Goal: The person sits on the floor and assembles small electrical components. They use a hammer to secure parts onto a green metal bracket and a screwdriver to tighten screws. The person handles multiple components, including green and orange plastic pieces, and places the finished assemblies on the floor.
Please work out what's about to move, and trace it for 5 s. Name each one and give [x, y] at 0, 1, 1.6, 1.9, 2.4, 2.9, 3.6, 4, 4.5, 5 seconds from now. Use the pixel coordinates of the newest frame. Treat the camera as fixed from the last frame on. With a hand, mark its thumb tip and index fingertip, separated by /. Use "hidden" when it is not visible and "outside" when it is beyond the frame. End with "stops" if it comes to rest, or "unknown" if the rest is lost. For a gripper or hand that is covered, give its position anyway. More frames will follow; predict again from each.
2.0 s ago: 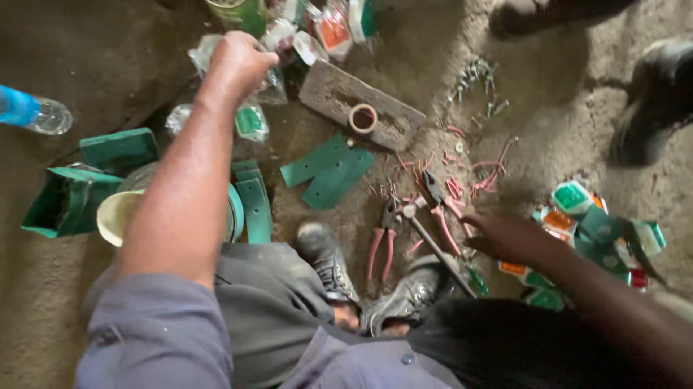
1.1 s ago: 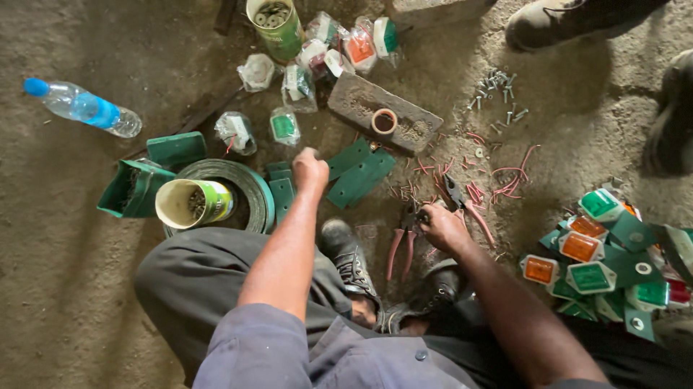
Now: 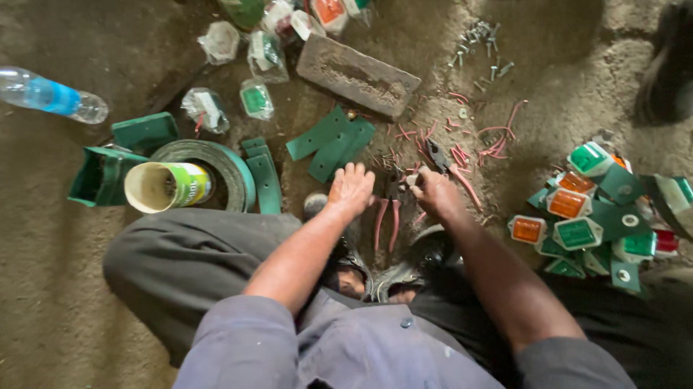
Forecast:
red-handled pliers: [389, 212] [418, 221] [390, 227] stops
small hammer with green handle tip: [414, 182] [427, 181] [420, 187] [422, 184] [418, 180] [430, 191] [452, 210] stops
green and white marker light: [265, 54] [265, 54] [265, 54] [265, 54] [274, 46] [305, 85] [352, 128] [455, 100] [577, 162] [533, 178]
clear plastic wrapper: [267, 59] [267, 59] [267, 59] [267, 59] [277, 51] [307, 88] [346, 128] [382, 144] [409, 247] [408, 249]
left hand: [367, 194]/[366, 182] [405, 228]/[400, 225] [358, 170]/[354, 162] [277, 107]/[249, 80] [282, 78]/[279, 58] [302, 75]/[298, 70] [341, 118]/[332, 112] [362, 124]/[348, 132] [402, 264]/[403, 262] [398, 254]/[396, 254]
right hand: [410, 189]/[416, 180] [426, 194]/[433, 187] [425, 183]/[426, 175] [425, 178]/[425, 170] [421, 181]/[420, 174] [385, 143]/[381, 130] [363, 131]/[354, 110] [469, 90]/[447, 89] [595, 149]/[586, 133] [548, 163]/[539, 159]

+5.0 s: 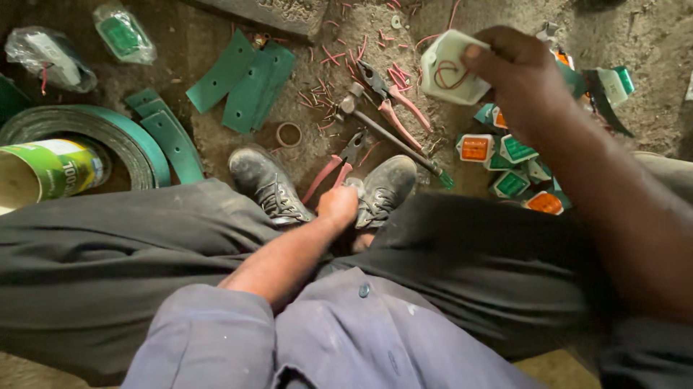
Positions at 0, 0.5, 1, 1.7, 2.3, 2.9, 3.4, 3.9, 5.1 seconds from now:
green and white marker light: [455, 68] [420, 82] [327, 114] [276, 124] [261, 116] [269, 118] [276, 112] [294, 114] [298, 110]
green and white marker light with red wire: [50, 59] [50, 59] [50, 59] [50, 59] [50, 59] [50, 59] [50, 59] [19, 38] [274, 76]
clear plastic wrapper: [354, 187] hidden hidden hidden hidden hidden [337, 207] stops
clear plastic wrapper: [53, 63] [53, 63] [53, 63] [53, 63] [53, 63] [53, 63] [53, 63] [14, 40] [266, 75]
left hand: [348, 196]/[348, 197] [352, 202]/[348, 197] [312, 115]/[314, 94] [274, 109]/[270, 100] [269, 90]/[265, 86] [273, 94]/[273, 97] [245, 73]/[241, 70] [54, 37]/outside [233, 63]/[236, 65]
right hand: [471, 50]/[463, 50] [431, 72]/[434, 71] [340, 108]/[339, 109] [283, 115]/[280, 111] [270, 69]/[263, 65] [283, 77]/[277, 76] [294, 87]/[289, 86] [299, 77]/[291, 74] [296, 77]/[290, 77]

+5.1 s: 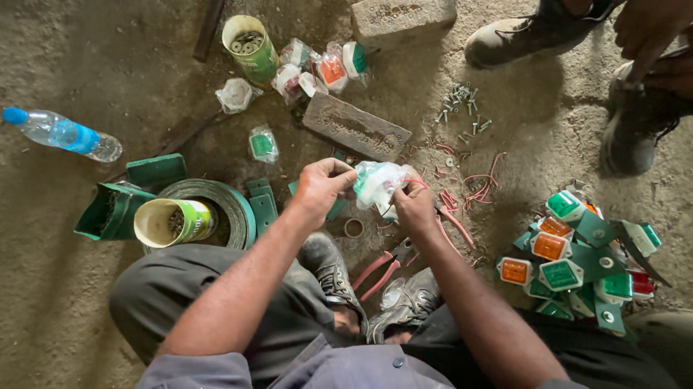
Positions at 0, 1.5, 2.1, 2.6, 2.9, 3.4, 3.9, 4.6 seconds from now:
green and white marker light: [388, 209] [403, 213] [418, 217] [405, 247] [398, 258] [383, 254] [374, 272] [374, 272]
green and white marker light with red wire: [375, 182] [433, 194] [463, 215] [416, 227] [398, 247] [377, 247] [301, 203] [245, 204]
clear plastic wrapper: [375, 182] [293, 242] [299, 245] [305, 247] stops
flat green bracket strip with holes: [348, 194] [348, 194] [348, 194] [348, 194] [348, 194] [348, 194] [348, 194] [336, 217]
left hand: [355, 171]/[355, 172] [307, 212]/[298, 209] [319, 224]/[312, 219] [389, 217]/[394, 195] [382, 226]/[389, 218] [383, 219]/[382, 213] [321, 159]/[314, 152] [306, 159]/[307, 162]
right hand: [390, 185]/[385, 184] [414, 179]/[408, 191] [427, 178]/[421, 192] [399, 214]/[397, 224] [383, 230]/[385, 239] [386, 226]/[385, 234] [402, 214]/[404, 211] [327, 194]/[331, 179]

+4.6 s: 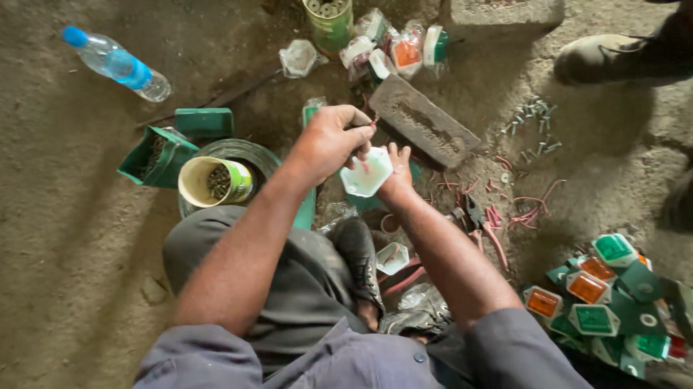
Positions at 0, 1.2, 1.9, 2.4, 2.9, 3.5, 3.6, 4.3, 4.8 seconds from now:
green and white marker light with red wire: [366, 172] [367, 216] [392, 199] [385, 200] [404, 208] [424, 201] [422, 194] [405, 169] [403, 166]
flat green bracket strip with holes: [370, 198] [398, 178] [401, 169] [397, 162] [422, 191] [425, 220] [424, 218] [408, 199] [406, 199]
left hand: [372, 131]/[371, 136] [392, 175]/[382, 184] [396, 169]/[395, 148] [401, 173]/[395, 139] [415, 194]/[413, 177] [431, 197]/[431, 172] [424, 184]/[430, 164] [406, 164]/[413, 138] [396, 150]/[417, 147]
right hand: [365, 172]/[371, 157] [406, 189]/[408, 176] [416, 186]/[420, 169] [414, 188]/[414, 170] [443, 172]/[439, 173] [464, 162]/[464, 160] [463, 162]/[467, 157] [442, 172]/[442, 161] [430, 185]/[434, 170]

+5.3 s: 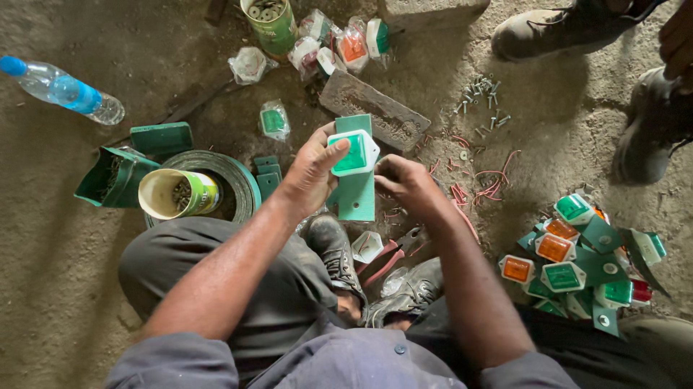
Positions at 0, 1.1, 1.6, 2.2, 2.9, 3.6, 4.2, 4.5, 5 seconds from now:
green and white marker light with red wire: [352, 152] [350, 147] [365, 158] [369, 159] [369, 159] [369, 157] [366, 146] [347, 136] [357, 141]
flat green bracket strip with holes: [355, 178] [357, 170] [358, 190] [357, 190] [354, 192] [353, 192] [353, 177] [338, 164] [346, 166]
left hand: [342, 141]/[355, 126] [348, 133]/[344, 117] [360, 150]/[362, 122] [366, 158]/[369, 130] [373, 165]/[373, 146] [373, 164]/[373, 143] [370, 154]/[369, 136] [357, 137]/[353, 130] [360, 142]/[359, 140]
right hand: [369, 178]/[371, 176] [351, 175]/[377, 136] [365, 184]/[372, 131] [358, 192]/[377, 123] [363, 191]/[379, 126] [355, 188]/[382, 127] [399, 170]/[419, 122] [424, 219]/[424, 212] [407, 228]/[411, 224]

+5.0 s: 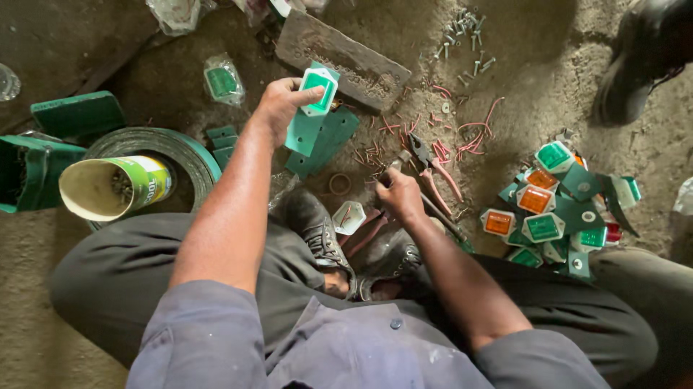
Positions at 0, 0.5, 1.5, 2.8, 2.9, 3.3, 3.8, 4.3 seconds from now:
small hammer with green handle tip: [433, 211] [433, 211] [433, 211] [361, 97] [349, 71] [334, 75] [328, 76] [326, 80]
left hand: [320, 91]/[319, 88] [327, 96]/[327, 91] [330, 98]/[321, 93] [333, 93]/[329, 92] stops
right hand: [379, 183]/[383, 179] [359, 81]/[355, 70] [361, 84]/[353, 70] [380, 118]/[377, 106] [376, 99]/[374, 76] [362, 98]/[362, 71] stops

